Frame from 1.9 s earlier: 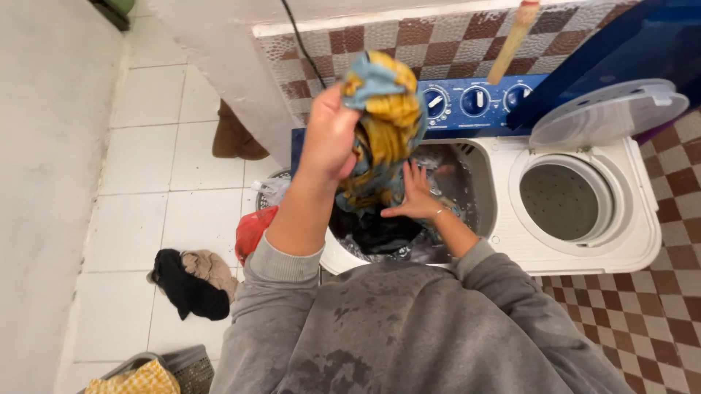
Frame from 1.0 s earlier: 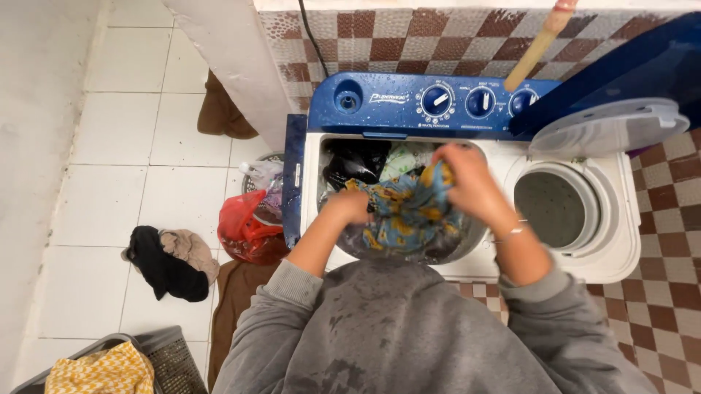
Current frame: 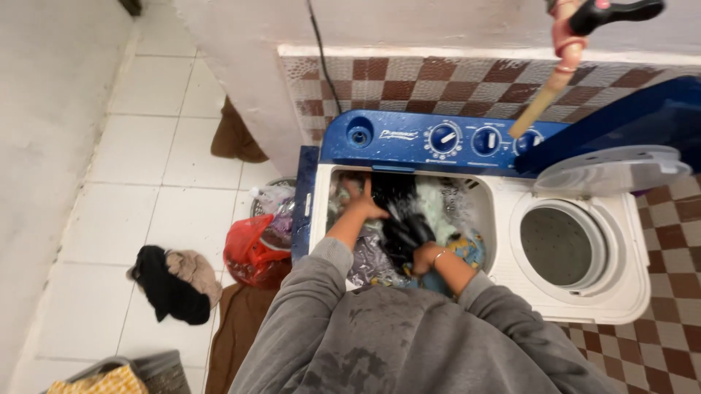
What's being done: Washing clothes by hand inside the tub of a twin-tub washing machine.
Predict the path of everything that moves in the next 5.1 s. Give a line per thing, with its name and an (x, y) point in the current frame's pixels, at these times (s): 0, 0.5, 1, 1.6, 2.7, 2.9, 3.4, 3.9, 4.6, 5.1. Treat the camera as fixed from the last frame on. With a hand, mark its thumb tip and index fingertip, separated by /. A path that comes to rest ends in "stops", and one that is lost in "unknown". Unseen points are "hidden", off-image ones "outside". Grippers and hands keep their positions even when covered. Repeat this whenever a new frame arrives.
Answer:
black garment: (403, 219) (404, 211) (407, 229) (437, 239) hidden hidden hidden (385, 203) stops
dark purple garment: hidden hidden hidden hidden (402, 202) (405, 202) (431, 206) (407, 219) (411, 236) (418, 210)
mint green cloth: (436, 210) (382, 233) (377, 251) (373, 271) (396, 275) stops
left hand: (384, 215)/(365, 179) (423, 266)/(424, 259) (379, 215)/(375, 201) (381, 252)/(372, 243) (396, 202)/(404, 189) (393, 194)/(397, 182) (351, 181)/(355, 174) (381, 222)/(385, 217) (415, 231)/(416, 228) (416, 196)/(430, 199)
right hand: (415, 275)/(423, 268) (403, 231)/(403, 220) (420, 242)/(410, 232) (482, 242)/(476, 228) (406, 219)/(412, 194) (437, 204)/(440, 194) (512, 191)/(511, 183) (434, 229)/(433, 208) (411, 258)/(417, 234) (428, 195)/(423, 198)

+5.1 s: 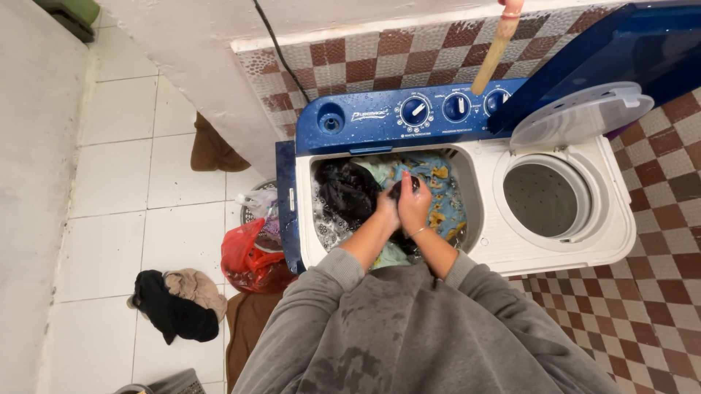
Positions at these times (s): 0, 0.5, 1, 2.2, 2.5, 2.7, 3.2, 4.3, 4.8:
black garment: (348, 188) (348, 188) (348, 188) (348, 188) (384, 271) (383, 267) (383, 267) (363, 214) (407, 219)
dark purple garment: (401, 190) (418, 184) (418, 185) (454, 217) (429, 215) (418, 210) (396, 218) (412, 158) (412, 158)
left hand: (398, 177)/(412, 177) (404, 175)/(412, 179) (417, 166)/(419, 163) (385, 243)/(364, 226) (403, 257)/(386, 253) (371, 204)/(365, 214) (371, 224)/(364, 211) (432, 240)/(430, 222) (366, 180)/(362, 176)
right hand: (407, 173)/(403, 177) (408, 178)/(408, 183) (427, 185)/(410, 180) (406, 214)/(407, 207) (410, 218)/(410, 215) (420, 212)/(420, 208) (416, 211)/(415, 209) (372, 199)/(363, 184) (431, 228)/(424, 220)

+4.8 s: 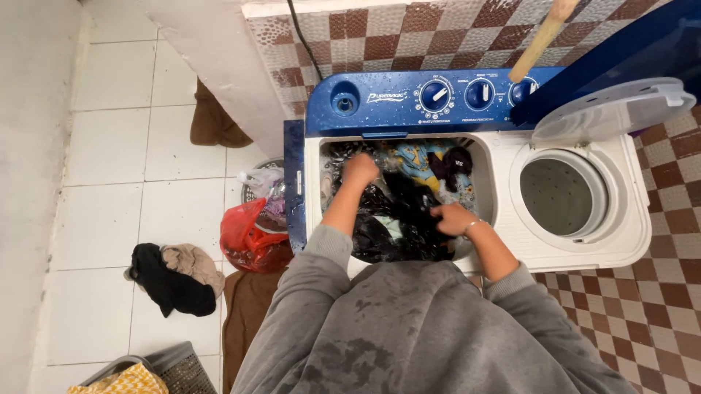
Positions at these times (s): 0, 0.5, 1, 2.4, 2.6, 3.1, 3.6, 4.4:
blue and yellow patterned garment: (418, 162) (418, 162) (415, 157) (392, 184) (379, 180) (369, 198) (368, 229) (346, 204)
black garment: (414, 213) (436, 225) (395, 234) (346, 162) stops
dark purple garment: (451, 164) (451, 164) (451, 164) (451, 164) (451, 164) (422, 204) hidden hidden
left hand: (375, 171)/(370, 166) (413, 193)/(406, 192) (414, 205)/(409, 204) (377, 221)/(366, 216) (372, 214)/(360, 209) (394, 230)/(386, 200) (366, 176)/(370, 172) (373, 219)/(362, 190)
right hand: (439, 225)/(431, 216) (447, 200)/(450, 187) (414, 188)/(404, 158) (408, 136)/(407, 146) (397, 154)/(394, 166) (421, 163)/(419, 162) (374, 210)/(372, 188) (401, 188)/(409, 199)

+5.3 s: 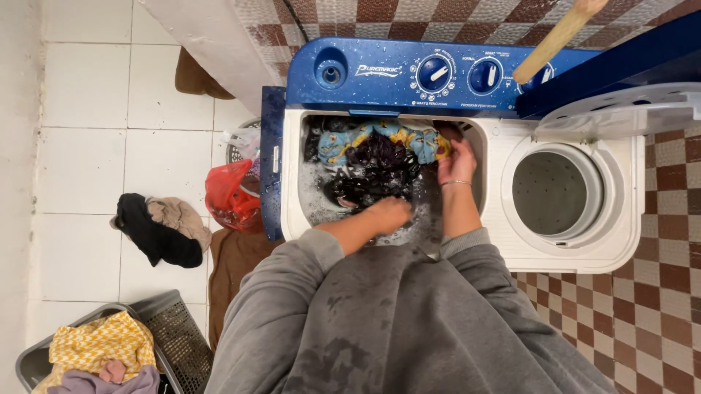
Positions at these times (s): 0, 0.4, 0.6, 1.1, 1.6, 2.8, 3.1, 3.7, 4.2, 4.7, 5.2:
black garment: (367, 184) (350, 183) (339, 168) (351, 163) (346, 162) (354, 170) (347, 174) (333, 206) (333, 191) (333, 183) (330, 227)
red and white striped garment: hidden hidden hidden hidden hidden hidden (410, 185) (449, 200) (340, 164) (372, 148) (422, 162)
brown garment: (449, 134) (447, 151) (443, 150) (434, 147) (434, 147) (434, 147) (432, 167) (467, 183) (350, 161) (381, 190) (420, 241)
left hand: (397, 220)/(409, 218) (389, 192)/(390, 184) (366, 175)/(367, 172) (325, 154)/(330, 144) (331, 152)/(335, 149) (333, 156)/(336, 151) (330, 167)/(330, 158) (402, 218)/(380, 194) (320, 159)/(323, 159) (314, 155)/(320, 156) (331, 154)/(332, 158)
right hand: (454, 140)/(454, 135) (442, 152)/(445, 143) (431, 159)/(429, 155) (391, 238)/(387, 227) (377, 220)/(383, 207) (400, 168)/(394, 169) (434, 160)/(432, 159) (503, 167)/(505, 160) (376, 155)/(374, 137) (386, 155)/(383, 152) (433, 156)/(429, 143)

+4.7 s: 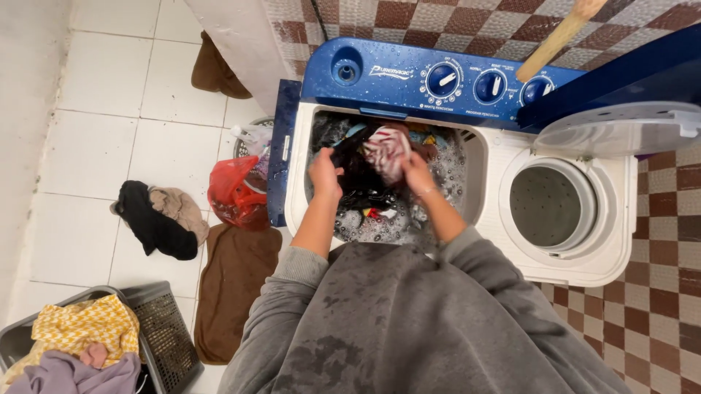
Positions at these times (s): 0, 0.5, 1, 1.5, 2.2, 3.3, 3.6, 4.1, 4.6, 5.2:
black garment: (356, 175) (365, 193) (348, 137) stops
red and white striped garment: (387, 151) (450, 173) (452, 174) (431, 155) (466, 168) (402, 168) (402, 190) (397, 219) stops
beige garment with dark print: hidden hidden hidden (397, 192) hidden (472, 182) (549, 177) (455, 135) (419, 171) (422, 184)
brown garment: (403, 186) (466, 221) stops
left hand: (332, 150)/(337, 151) (356, 146)/(355, 152) (403, 166)/(410, 146) (390, 142)/(396, 127) (427, 138)/(433, 121) (376, 148)/(375, 151) (354, 150)/(364, 136) (407, 176)/(400, 165) (395, 131)/(404, 138) (403, 172)/(404, 159)
right hand: (402, 158)/(399, 155) (455, 159)/(452, 146) (470, 149)/(463, 151) (406, 168)/(403, 159) (463, 173)/(475, 157) (478, 148)/(467, 154) (543, 114)/(524, 126) (481, 95)/(462, 105) (403, 192)/(409, 160) (426, 170)/(424, 165)

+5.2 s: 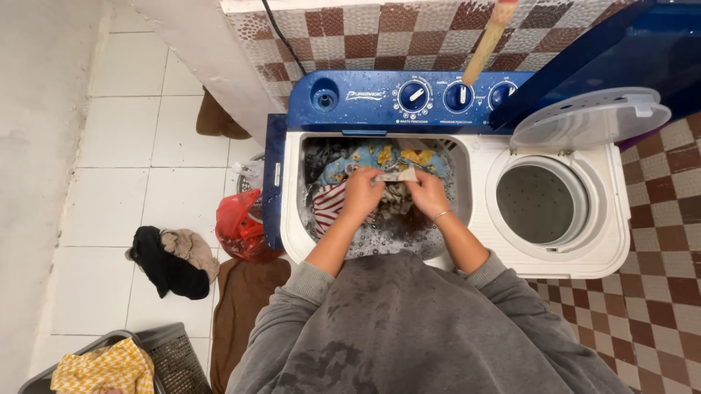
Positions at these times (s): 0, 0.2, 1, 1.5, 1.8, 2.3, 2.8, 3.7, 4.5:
beige garment with dark print: (395, 188) (399, 192) (413, 177) (419, 172) (427, 168) (414, 173) (431, 178) (409, 169) (406, 171)
left hand: (386, 182)/(385, 170) (379, 168)/(381, 162) (424, 203)/(418, 187) (441, 208)/(448, 194) (420, 173)/(424, 162) (392, 162)/(404, 160) (422, 198)/(422, 182) (335, 149)/(343, 150) (400, 157)/(398, 161)
right hand: (407, 178)/(406, 174) (411, 174)/(420, 170) (419, 155)/(406, 157) (448, 141)/(419, 142) (440, 151)/(420, 151) (407, 171)/(406, 164) (423, 148)/(411, 151) (483, 156)/(475, 149) (415, 144)/(402, 149)

